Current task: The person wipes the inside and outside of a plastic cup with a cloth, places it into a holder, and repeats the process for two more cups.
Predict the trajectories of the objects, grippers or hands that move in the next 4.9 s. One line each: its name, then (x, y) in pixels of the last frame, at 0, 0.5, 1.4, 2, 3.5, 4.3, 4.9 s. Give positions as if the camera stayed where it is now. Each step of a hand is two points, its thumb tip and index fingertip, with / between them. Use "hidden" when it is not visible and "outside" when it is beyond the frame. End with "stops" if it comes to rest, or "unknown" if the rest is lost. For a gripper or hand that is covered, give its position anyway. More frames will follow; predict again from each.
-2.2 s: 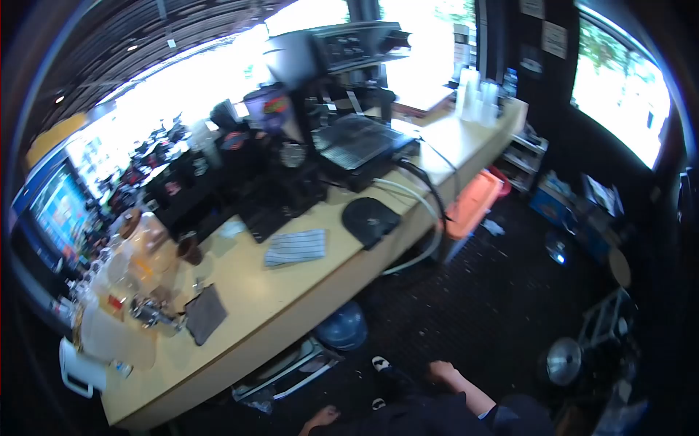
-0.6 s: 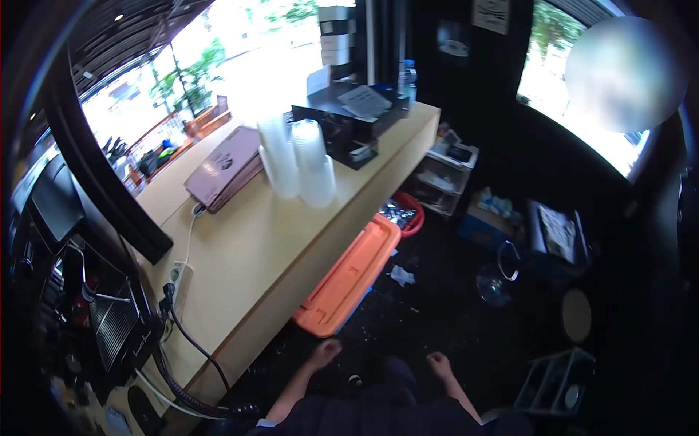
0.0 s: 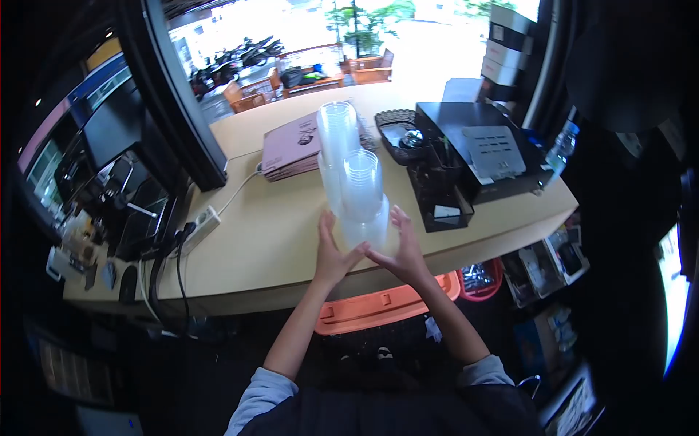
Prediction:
tall stack of clear plastic cups: (363, 204) (341, 210) outside (97, 382) (87, 257) (87, 256) (93, 261)
left hand: (365, 245)/(327, 214) (368, 250)/(328, 224) outside (108, 396)/(104, 382) (89, 274)/(86, 259) stops
right hand: (376, 249)/(395, 215) (355, 254)/(363, 217) outside (116, 400)/(105, 377) (83, 274)/(83, 253) (82, 273)/(82, 254) (75, 262)/(77, 242)

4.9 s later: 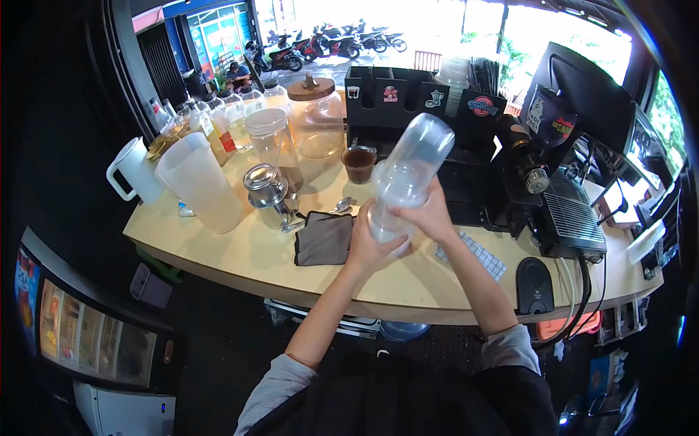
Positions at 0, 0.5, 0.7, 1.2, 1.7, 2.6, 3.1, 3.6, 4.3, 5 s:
tall stack of clear plastic cups: (389, 213) (390, 201) (401, 198) stops
few nested clear cups with yellow logo: (416, 159) (449, 216) (450, 260) (429, 248) (442, 255) (445, 249) (441, 253) (447, 246) (444, 227) (471, 229)
white and blue checkered cloth: (481, 257) (481, 257) (481, 257) (465, 251) (459, 219) (474, 216) (457, 214) (500, 209) (477, 233) (467, 280)
left hand: (404, 236)/(374, 199) (400, 247)/(397, 216) (429, 264)/(449, 228) (441, 245)/(427, 227) (450, 252)/(451, 245) (448, 242)/(464, 242) (452, 254)/(451, 243) (451, 232)/(453, 231) (445, 225)/(442, 211) (484, 258)/(466, 210)
right hand: (393, 204)/(414, 160) (461, 237)/(444, 230) (469, 236)/(438, 258) (465, 258)/(467, 238) (457, 216)/(460, 218) (468, 203)/(465, 206) (454, 215)/(464, 215) (507, 203)/(499, 199) (470, 235)/(481, 213) (476, 239)/(457, 239)

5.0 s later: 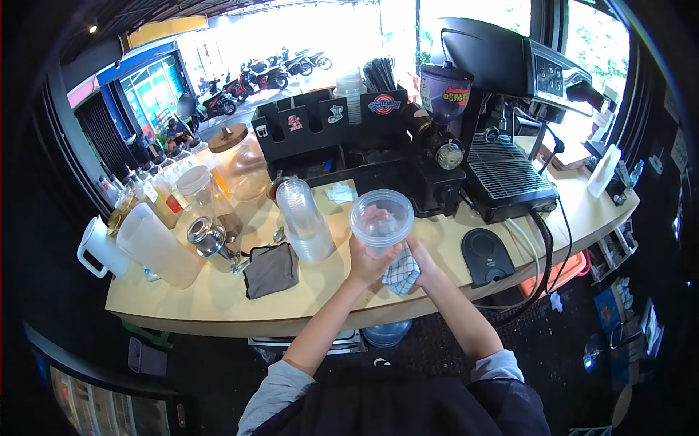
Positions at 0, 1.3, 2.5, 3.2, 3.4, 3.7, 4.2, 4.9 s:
few nested clear cups with yellow logo: (381, 223) (354, 252) (344, 259) (349, 252) (354, 238) (366, 209) (323, 126) (311, 89)
white and blue checkered cloth: (401, 270) (442, 248) stops
left hand: (401, 247)/(373, 208) (354, 276)/(332, 241) (331, 275)/(322, 251) (339, 265)/(326, 240) (339, 242)/(321, 228) (365, 211)/(330, 181) (326, 114)/(304, 83) (301, 120)/(291, 102)
right hand: (399, 230)/(381, 236) (382, 240)/(378, 243) (374, 259)/(370, 258) (380, 254)/(379, 253) (386, 250)/(387, 248) (395, 235)/(396, 228) (321, 138)/(323, 88) (303, 89)/(307, 62)

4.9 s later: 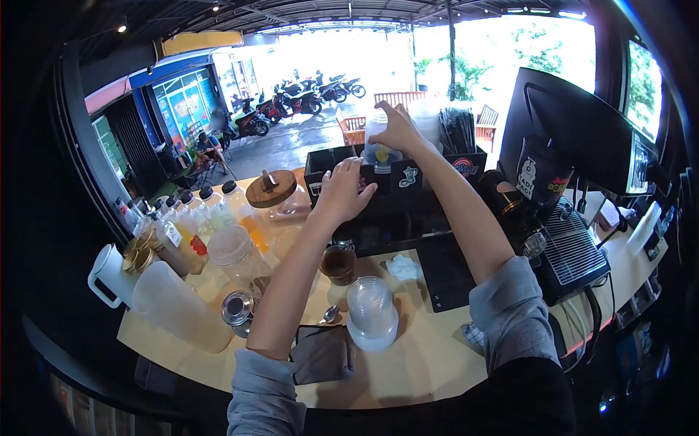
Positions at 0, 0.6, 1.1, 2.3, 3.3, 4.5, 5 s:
few nested clear cups with yellow logo: (381, 142) (375, 159) (382, 175) stops
few nested clear cups with yellow logo: hidden hidden hidden hidden (461, 350) (465, 364) (469, 360)
white and blue checkered cloth: (474, 336) (474, 336) (474, 336) (474, 336) (474, 336) (473, 319) (476, 320)
left hand: (373, 186)/(359, 159) (369, 187)/(355, 159) (375, 345)/(335, 308) (395, 357)/(344, 323) (456, 368)/(458, 330) (472, 364)/(472, 345) (482, 364)/(479, 340)
right hand: (371, 141)/(377, 106) (378, 163)/(376, 150) (397, 336)/(379, 282) (387, 359)/(380, 315) (490, 319)/(459, 349) (488, 329)/(482, 327) (493, 335)/(494, 324)

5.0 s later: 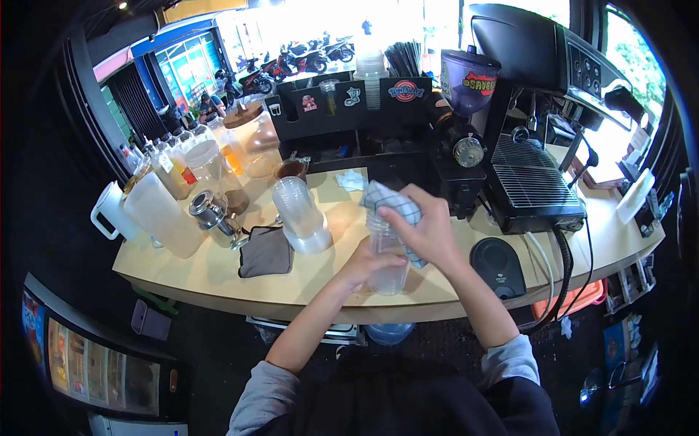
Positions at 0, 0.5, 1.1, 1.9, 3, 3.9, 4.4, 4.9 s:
few nested clear cups with yellow logo: (387, 253) (388, 258) (378, 227) (376, 216) (387, 214) (395, 226) stops
white and blue checkered cloth: (393, 209) (409, 210) (397, 220) (410, 218) (439, 232) (447, 255) stops
left hand: (395, 254)/(403, 238) (375, 244)/(409, 247) (365, 220)/(376, 213) (389, 224)/(376, 204) (389, 236)/(380, 193) (393, 254)/(372, 209) (393, 253)/(375, 206) (394, 251)/(375, 203)
right hand: (387, 206)/(399, 203) (395, 203)/(395, 206) (389, 230)/(403, 197) (400, 220)/(409, 196) (438, 225)/(437, 216) (435, 230)/(426, 224) stops

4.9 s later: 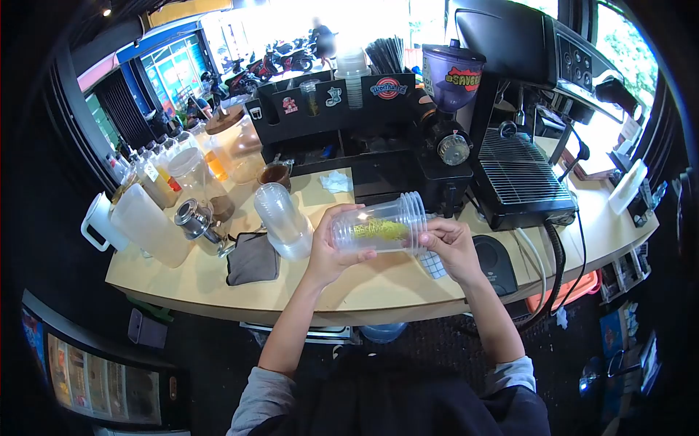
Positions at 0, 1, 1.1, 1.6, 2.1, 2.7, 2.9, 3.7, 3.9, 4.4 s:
few nested clear cups with yellow logo: (379, 227) (380, 227) (379, 223) (364, 192) (324, 167) (301, 132) (279, 91) (302, 64) (304, 69) (310, 77)
left hand: (378, 256)/(357, 208) (378, 255)/(358, 204) (377, 248)/(355, 199) (353, 186)/(326, 157) (312, 156)/(300, 140) (293, 124)/(277, 108) (271, 85)/(254, 77) (302, 62)/(295, 40) (305, 70)/(302, 47) (310, 88)/(313, 65)
right hand: (421, 237)/(412, 231) (419, 238)/(413, 232) (418, 238)/(412, 230) (394, 233)/(392, 219) (356, 198)/(356, 191) (325, 163)/(327, 158) (314, 121)/(320, 111) (309, 72)/(315, 63) (310, 77)/(314, 68) (315, 81)/(320, 72)

